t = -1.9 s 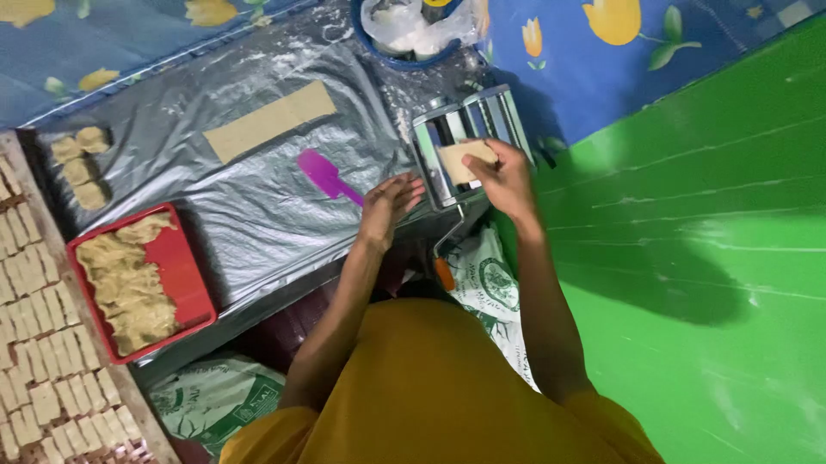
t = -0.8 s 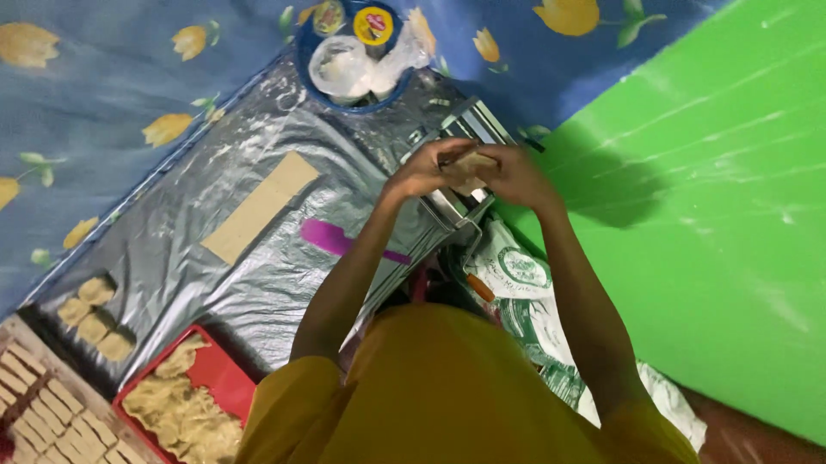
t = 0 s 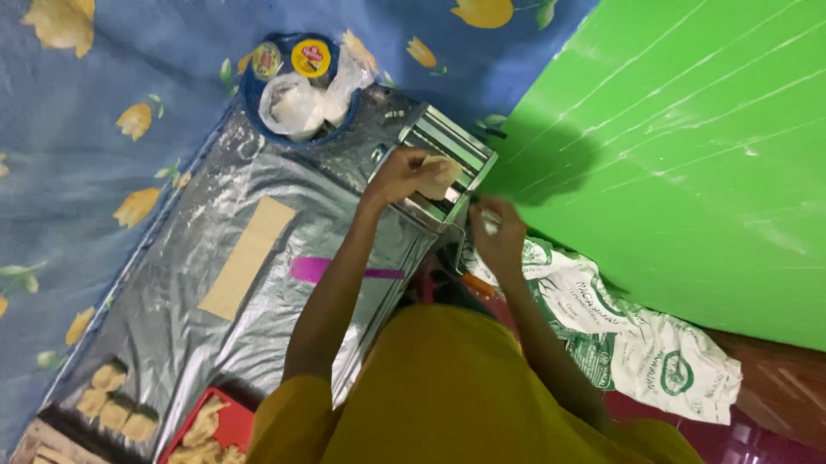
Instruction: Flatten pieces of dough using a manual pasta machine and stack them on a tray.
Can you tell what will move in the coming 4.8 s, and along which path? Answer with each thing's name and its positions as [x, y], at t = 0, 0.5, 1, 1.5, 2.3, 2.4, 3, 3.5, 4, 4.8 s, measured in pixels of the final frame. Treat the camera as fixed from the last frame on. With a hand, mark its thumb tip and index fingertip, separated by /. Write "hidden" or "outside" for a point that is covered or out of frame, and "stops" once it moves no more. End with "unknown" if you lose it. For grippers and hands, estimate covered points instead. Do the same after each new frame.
pasta machine crank with orange handle: [471, 278] [462, 288] [484, 280] [515, 223] [511, 222] [511, 222] [515, 225] [512, 226] [473, 263] [467, 289]
left hand: [444, 167]/[419, 179] [453, 159]/[433, 175] [451, 158]/[431, 173] [463, 143]/[468, 139] [373, 163]/[376, 175] [382, 195]/[386, 201] [414, 165]/[400, 190] [409, 185]/[405, 203] [409, 184]/[407, 188] [405, 214]/[406, 201]
right hand: [468, 208]/[478, 200] [453, 293]/[459, 287] [475, 282]/[487, 286] [508, 222]/[516, 224] [507, 223]/[513, 227] [509, 223]/[513, 228] [509, 221]/[519, 231] [509, 227]/[511, 233] [472, 251]/[478, 264] [449, 293]/[470, 302]

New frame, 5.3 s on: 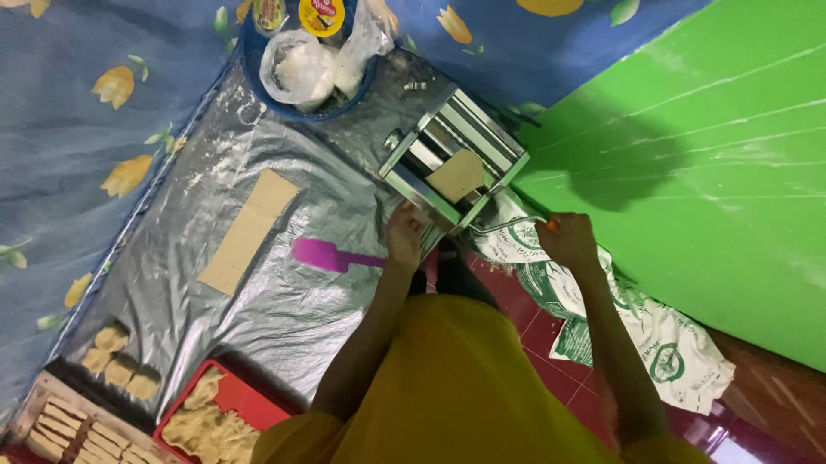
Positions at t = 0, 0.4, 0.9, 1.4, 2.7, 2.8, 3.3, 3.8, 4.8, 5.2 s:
flattened piece of dough: [456, 177] [442, 177] [413, 200] [429, 178] [433, 201] [430, 206] [409, 231] [390, 260] [396, 279] [382, 289]
pasta machine crank with orange handle: [546, 223] [483, 240] [471, 276] [559, 179] [548, 174] [519, 193] [492, 260] [588, 159] [592, 215] [592, 215]
left hand: [408, 208]/[409, 206] [404, 196]/[393, 198] [389, 203]/[389, 213] [387, 194]/[384, 199] [386, 234]/[385, 237] [385, 239]/[385, 242] [373, 256]/[375, 258] [366, 287]/[356, 284] [364, 315]/[369, 303] [360, 313]/[360, 308]
right hand: [532, 228]/[553, 239] [486, 240]/[490, 253] [442, 294]/[469, 306] [539, 200]/[561, 211] [533, 190]/[543, 202] [511, 207]/[507, 206] [494, 265]/[501, 276] [572, 162]/[591, 158] [460, 182]/[426, 192] [454, 176]/[423, 182]

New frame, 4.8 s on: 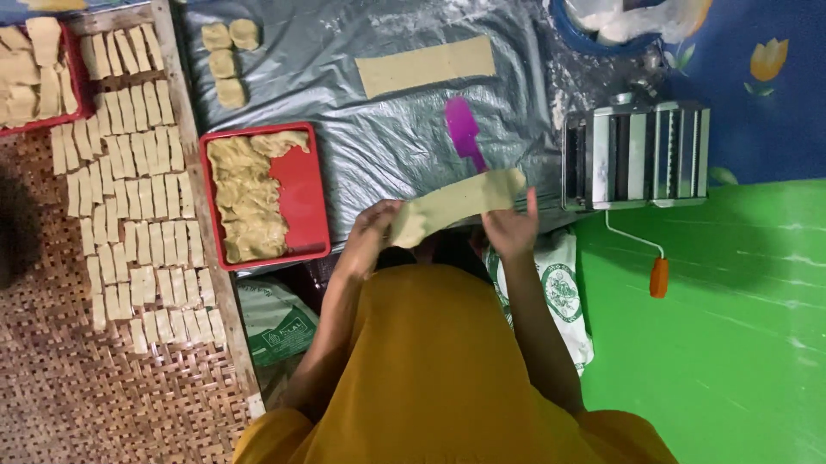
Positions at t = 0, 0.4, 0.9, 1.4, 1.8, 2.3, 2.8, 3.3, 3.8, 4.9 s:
flattened piece of dough: [458, 202] [451, 196] [451, 185] [457, 183] [415, 188] [429, 189] [422, 182] [434, 186] [414, 181] [415, 184]
left hand: [396, 210]/[405, 207] [393, 206]/[392, 205] [366, 191]/[369, 194] [402, 172]/[414, 175] [421, 176]/[426, 175] [418, 180]/[425, 173] [394, 193]/[376, 176] [422, 190]/[416, 170] [448, 204]/[443, 185] [407, 187]/[397, 176]
right hand: [535, 193]/[506, 176] [551, 178]/[521, 164] [545, 164]/[527, 154] [522, 154]/[505, 134] [418, 206]/[414, 173] [448, 178]/[421, 183] [477, 159]/[460, 157] [451, 173]/[440, 167] [444, 165]/[430, 174] [439, 173]/[442, 159]

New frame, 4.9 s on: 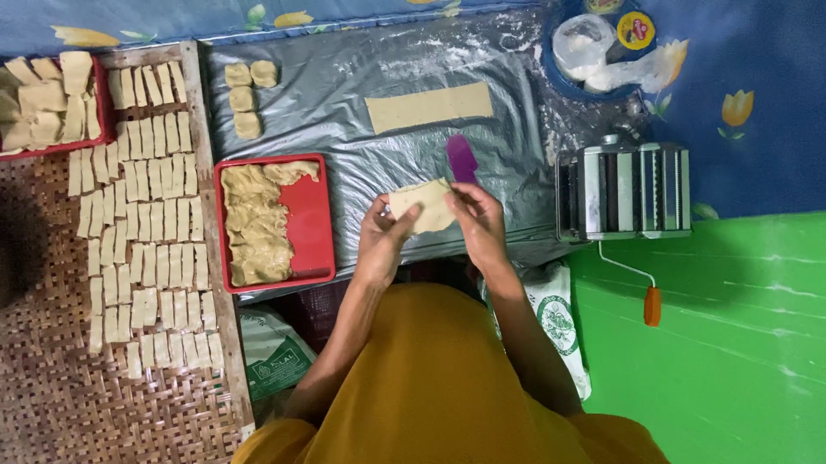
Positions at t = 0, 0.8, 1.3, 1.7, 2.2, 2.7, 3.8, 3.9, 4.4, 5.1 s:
flattened piece of dough: [423, 206] [419, 211] [411, 208] [419, 211] [424, 213] [431, 210] [437, 191] [436, 193] [429, 201] [430, 207]
left hand: [418, 208]/[407, 198] [426, 212]/[408, 204] [421, 206]/[408, 212] [420, 207]/[414, 201] [420, 201]/[416, 189] [444, 228]/[434, 211] [428, 203]/[432, 191] [427, 202]/[423, 183] [440, 205]/[427, 194] [440, 209]/[430, 202]
right hand: [446, 198]/[448, 186] [433, 203]/[429, 196] [412, 223]/[422, 195] [422, 220]/[426, 202] [421, 223]/[425, 204] [433, 213]/[434, 205] [455, 192]/[445, 200] [454, 196]/[463, 165] [444, 203]/[445, 179] [433, 220]/[435, 208]

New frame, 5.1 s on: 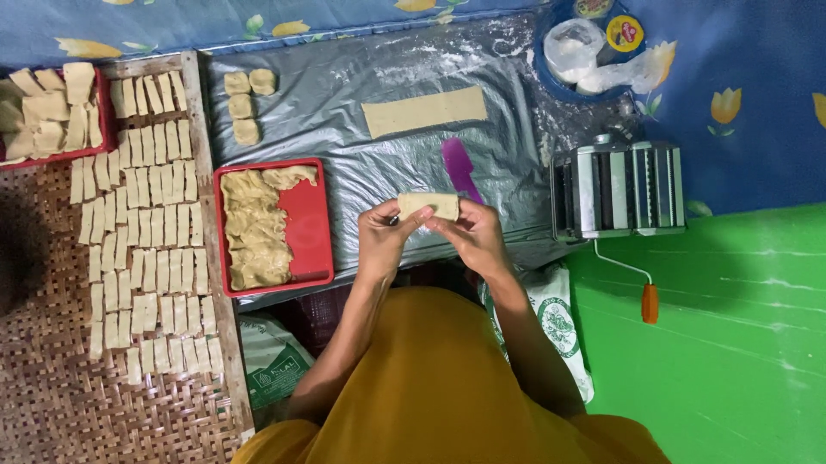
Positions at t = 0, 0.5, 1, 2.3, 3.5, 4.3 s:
flattened piece of dough: [427, 208] [436, 199] [428, 202] [417, 204] [423, 219] [426, 224]
left hand: [437, 210]/[428, 203] [420, 200]/[429, 204] [426, 205]/[424, 208] [422, 206]/[416, 206] [436, 211]/[428, 210] [434, 214]/[434, 221]
right hand: [430, 221]/[432, 209] [429, 209]/[432, 205] [423, 218]/[421, 231] [419, 216]/[425, 225] [438, 213]/[442, 190] [441, 212]/[435, 192]

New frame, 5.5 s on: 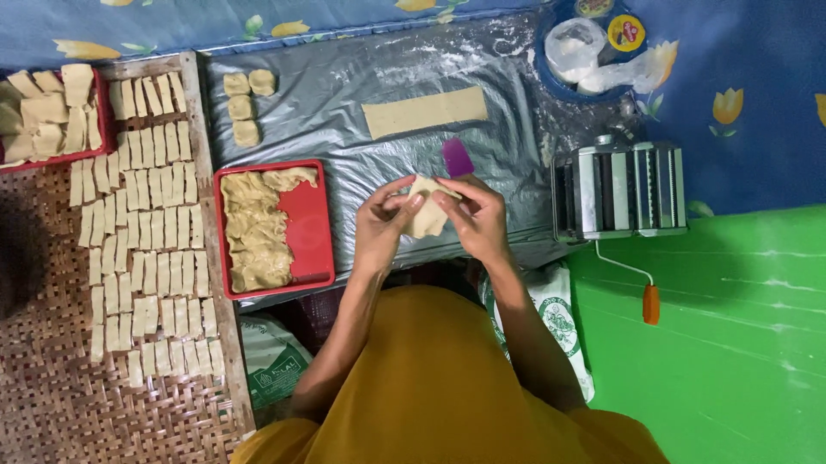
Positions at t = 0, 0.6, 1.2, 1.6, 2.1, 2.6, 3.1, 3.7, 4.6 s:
flattened piece of dough: [429, 208] [434, 185] [436, 198] [431, 204] [436, 200] [436, 206] [431, 212] [431, 221] [434, 214]
right hand: [435, 198]/[438, 184] [453, 186]/[457, 161] [443, 189]/[448, 184] [436, 192]/[437, 192] [450, 187]/[450, 176] [441, 196]/[445, 182] [426, 225]/[437, 195] [436, 209]/[434, 208] [435, 216]/[440, 202]

